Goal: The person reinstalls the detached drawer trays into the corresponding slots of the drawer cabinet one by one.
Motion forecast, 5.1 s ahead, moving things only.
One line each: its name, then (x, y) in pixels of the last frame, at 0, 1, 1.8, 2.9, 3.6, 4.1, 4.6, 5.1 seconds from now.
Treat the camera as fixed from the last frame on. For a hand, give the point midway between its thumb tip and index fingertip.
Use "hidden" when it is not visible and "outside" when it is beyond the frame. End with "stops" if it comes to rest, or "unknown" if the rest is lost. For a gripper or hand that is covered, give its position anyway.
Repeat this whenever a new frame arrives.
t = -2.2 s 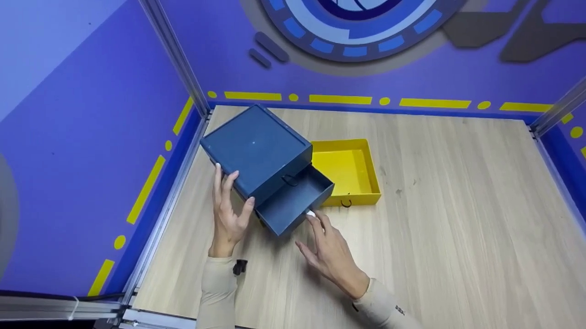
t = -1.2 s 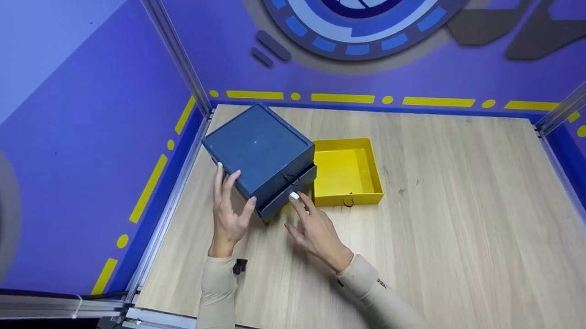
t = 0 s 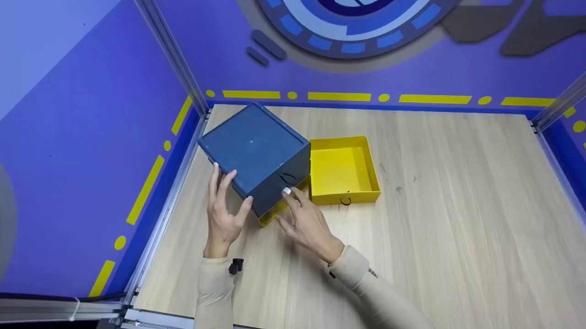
yellow drawer tray: (342, 170) (342, 170) (342, 170) (346, 173) (352, 181) (353, 190) (354, 196) (346, 207)
right hand: (284, 207) (295, 208) (333, 205) (350, 202) (359, 210) (361, 221) (362, 229) (357, 240)

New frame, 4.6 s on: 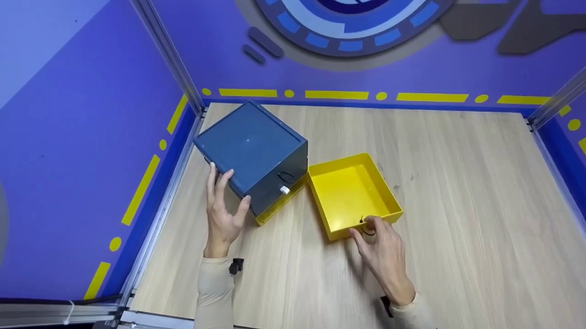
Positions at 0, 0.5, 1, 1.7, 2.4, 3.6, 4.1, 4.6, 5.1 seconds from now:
yellow drawer tray: (353, 196) (344, 206) (331, 216) (310, 224) (304, 217) (299, 214) (296, 211) (292, 208) (288, 205)
right hand: (361, 228) (356, 239) (346, 251) (333, 257) (324, 246) (320, 243) (314, 237) (306, 227) (300, 220)

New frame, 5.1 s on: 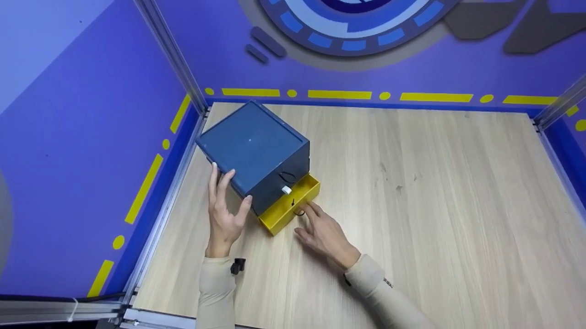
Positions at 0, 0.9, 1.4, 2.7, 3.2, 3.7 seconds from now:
dark blue drawer cabinet: (255, 155) (255, 155) (255, 155) (256, 155) (288, 155) (321, 156)
dark blue drawer with white handle: (280, 191) (280, 191) (280, 191) (282, 189) (299, 196) (319, 200)
yellow drawer tray: (289, 205) (284, 201) (283, 201) (284, 201) (299, 208) (318, 211)
right hand: (301, 220) (293, 213) (291, 212) (301, 139) (332, 153) (365, 167)

